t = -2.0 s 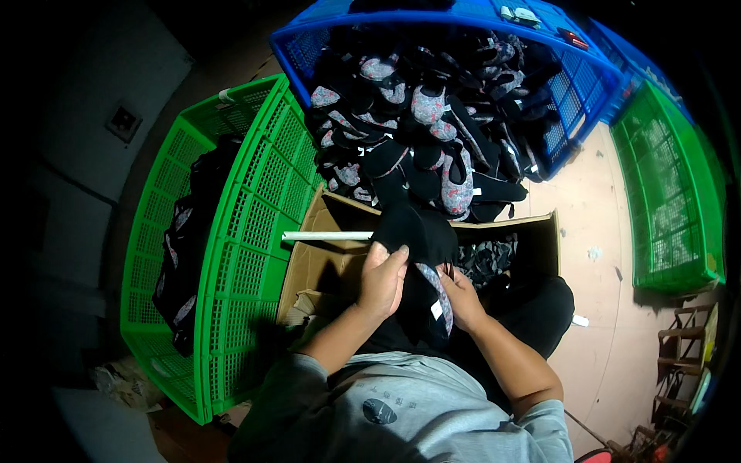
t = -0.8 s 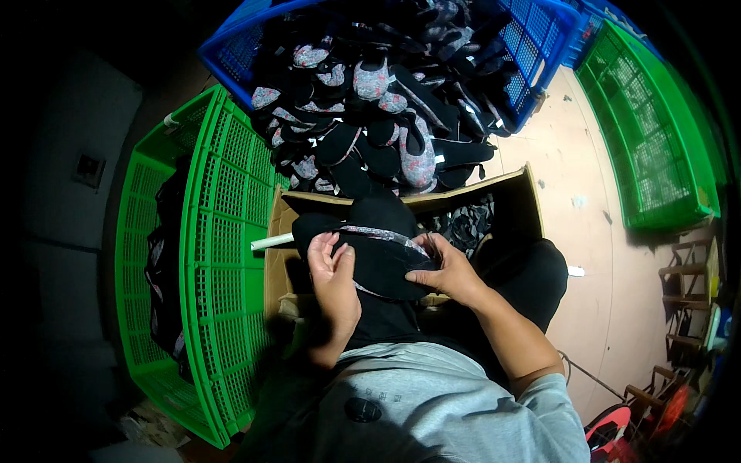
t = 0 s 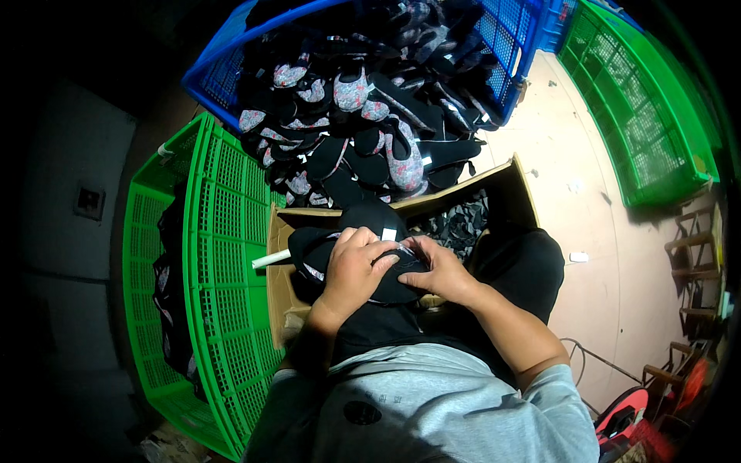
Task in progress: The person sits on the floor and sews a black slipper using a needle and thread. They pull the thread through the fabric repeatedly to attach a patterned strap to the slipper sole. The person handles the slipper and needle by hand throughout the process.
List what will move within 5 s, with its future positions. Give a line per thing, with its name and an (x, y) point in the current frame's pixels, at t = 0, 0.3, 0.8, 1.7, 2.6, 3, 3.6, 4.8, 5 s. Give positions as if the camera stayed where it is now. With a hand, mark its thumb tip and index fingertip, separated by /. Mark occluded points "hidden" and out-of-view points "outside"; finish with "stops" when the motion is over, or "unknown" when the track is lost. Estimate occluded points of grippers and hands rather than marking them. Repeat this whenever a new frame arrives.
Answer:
black slipper with floral upper: (368, 269) (365, 265) (365, 265) (368, 268) (366, 269) (365, 268) (356, 265) stops
left hand: (392, 260)/(394, 246) (395, 247)/(392, 243) (390, 241)/(385, 240) (398, 245)/(394, 244) (400, 243)/(393, 242) (395, 239)/(392, 238) (393, 228)/(395, 212) (395, 241)/(390, 238) (393, 239)/(389, 234)
right hand: (402, 280)/(403, 247) (400, 281)/(401, 246) (422, 244)/(417, 236) (414, 262)/(416, 251) (411, 261)/(417, 251) (413, 260)/(417, 249) (408, 276)/(411, 254) (414, 259)/(412, 254) (419, 253)/(418, 247)

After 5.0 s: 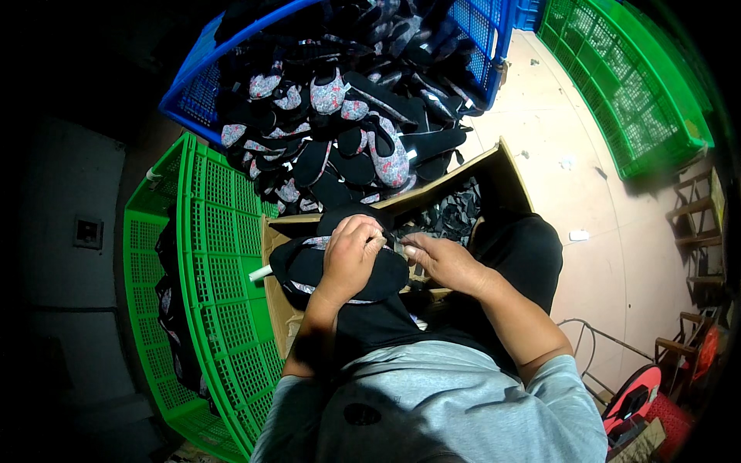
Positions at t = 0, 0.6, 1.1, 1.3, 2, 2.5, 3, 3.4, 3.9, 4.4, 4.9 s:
small metal thread snips: (397, 241) (396, 247) (397, 245) (397, 245) (401, 242) (407, 222) (412, 220) (415, 218) (419, 221) stops
left hand: (380, 240)/(375, 236) (384, 239)/(380, 235) (387, 239)/(383, 237) (388, 239)/(383, 238) (379, 237)/(375, 239) (429, 325)/(439, 316) (372, 303)/(374, 308) (377, 304)/(372, 302) (382, 287)/(379, 285) (388, 286)/(376, 276) (384, 272)/(379, 267)
right hand: (408, 251)/(408, 245) (403, 259)/(403, 244) (402, 256)/(402, 245) (403, 256)/(403, 245) (391, 262)/(395, 251) (396, 238)/(397, 231) (399, 230)/(400, 233) (402, 229)/(406, 236) (402, 229)/(407, 237) (401, 229)/(409, 238) (402, 233)/(412, 240)

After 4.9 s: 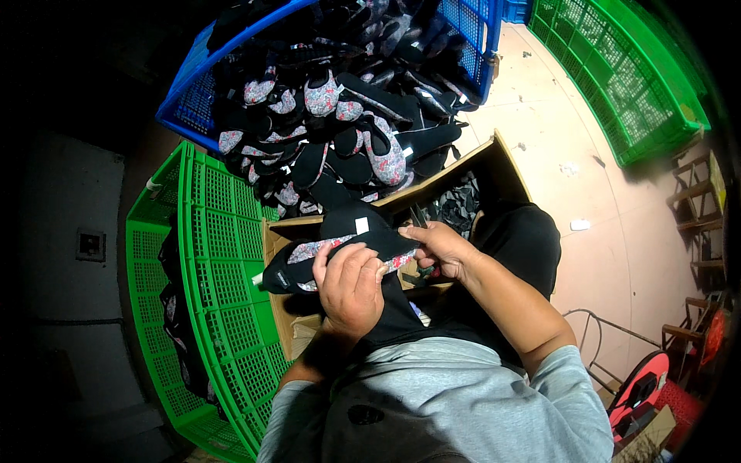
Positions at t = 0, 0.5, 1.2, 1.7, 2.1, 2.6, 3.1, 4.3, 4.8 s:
black slipper with floral upper: (342, 257) (338, 253) (339, 243) (341, 241) (342, 241) (341, 241) (342, 239) (345, 242) (338, 256)
small metal thread snips: (418, 218) (419, 220) (404, 223) (400, 235) (399, 238) (400, 236) (410, 233) (421, 229) (414, 230)
left hand: (383, 268)/(378, 263) (372, 238)/(365, 236) (383, 222)/(376, 220) (389, 224)/(384, 221) (393, 225)/(388, 220) (391, 223)/(385, 218) (379, 210)/(374, 209) (372, 264)/(362, 250) (359, 260)/(357, 251)
right hand: (400, 229)/(411, 236) (403, 232)/(403, 232) (413, 232)/(403, 220) (409, 244)/(402, 230) (409, 246)/(402, 234) (410, 241)/(404, 228) (400, 257)/(399, 232) (408, 248)/(409, 227) (403, 249)/(400, 229)

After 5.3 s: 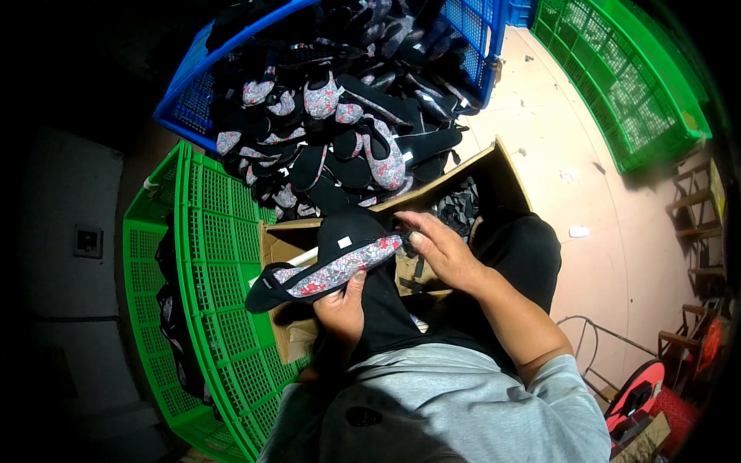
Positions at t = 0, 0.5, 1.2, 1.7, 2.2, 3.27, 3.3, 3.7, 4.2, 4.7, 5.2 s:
black slipper with floral upper: (326, 274) (327, 274) (327, 274) (324, 276) (323, 278) (324, 276) (324, 276) (326, 275) (335, 252) (445, 222) (391, 284)
small metal thread snips: (404, 230) (405, 237) (404, 232) (402, 234) (400, 240) (400, 240) (400, 240) (407, 224) (418, 249) (493, 223) hidden
left hand: (360, 271)/(351, 260) (360, 271)/(353, 261) (364, 271)/(355, 263) (360, 271)/(352, 261) (365, 275)/(355, 263) (370, 274)/(359, 263) (370, 274)/(359, 263) (370, 274)/(360, 262) (354, 265)/(349, 262) (422, 211)/(430, 208) (372, 280)/(381, 284)
right hand: (413, 237)/(403, 216) (408, 251)/(399, 228) (409, 243)/(402, 221) (408, 245)/(400, 229) (404, 255)/(398, 236) (403, 251)/(399, 236) (403, 251)/(399, 236) (414, 229)/(411, 221) (398, 264)/(403, 243) (461, 232)/(476, 214) (402, 314)/(411, 298)

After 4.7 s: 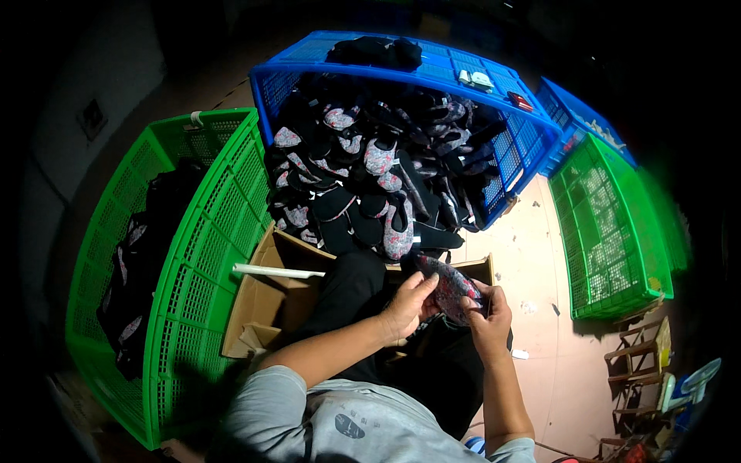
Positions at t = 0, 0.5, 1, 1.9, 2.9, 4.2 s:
black slipper with floral upper: (449, 291) (387, 321) (376, 315) (365, 296) (365, 288) (361, 289)
small metal thread snips: (485, 301) hidden hidden (393, 268) (399, 271) (402, 289)
left hand: (434, 277)/(440, 279) (373, 312)/(375, 319) (360, 315)/(349, 316) (355, 299)/(349, 282) (364, 307)/(358, 304) (365, 308)/(363, 285)
right hand: (462, 300)/(474, 292) (386, 347)/(402, 337) (365, 341)/(378, 331) (367, 276)/(373, 275) (375, 269)/(386, 267) (378, 291)/(381, 286)

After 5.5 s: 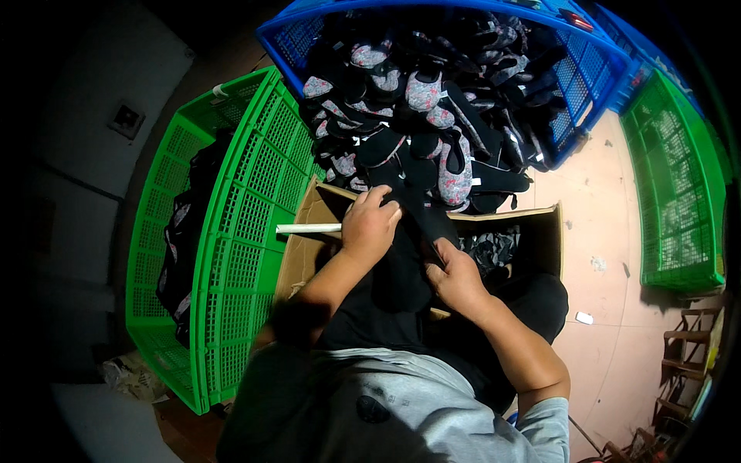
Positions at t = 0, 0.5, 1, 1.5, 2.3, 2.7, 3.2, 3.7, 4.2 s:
small metal thread snips: (437, 256) (433, 252) (443, 258) (445, 257) (442, 259) (440, 261) (467, 240) (448, 264) (443, 269)
left hand: (399, 213)/(395, 207) (391, 213)/(388, 211) (377, 206)/(379, 195) (365, 201)/(371, 211) (409, 309)/(414, 296) (403, 295)/(407, 293) (413, 273)/(408, 270) (421, 260)/(418, 257) (427, 261)/(425, 257)
right hand: (428, 267)/(431, 254) (427, 264)/(432, 254) (436, 272)/(440, 267) (431, 261)/(438, 258) (425, 262)/(432, 256) (424, 266)/(432, 257) (472, 246)/(477, 235) (449, 281)/(455, 262) (450, 282)/(454, 268)

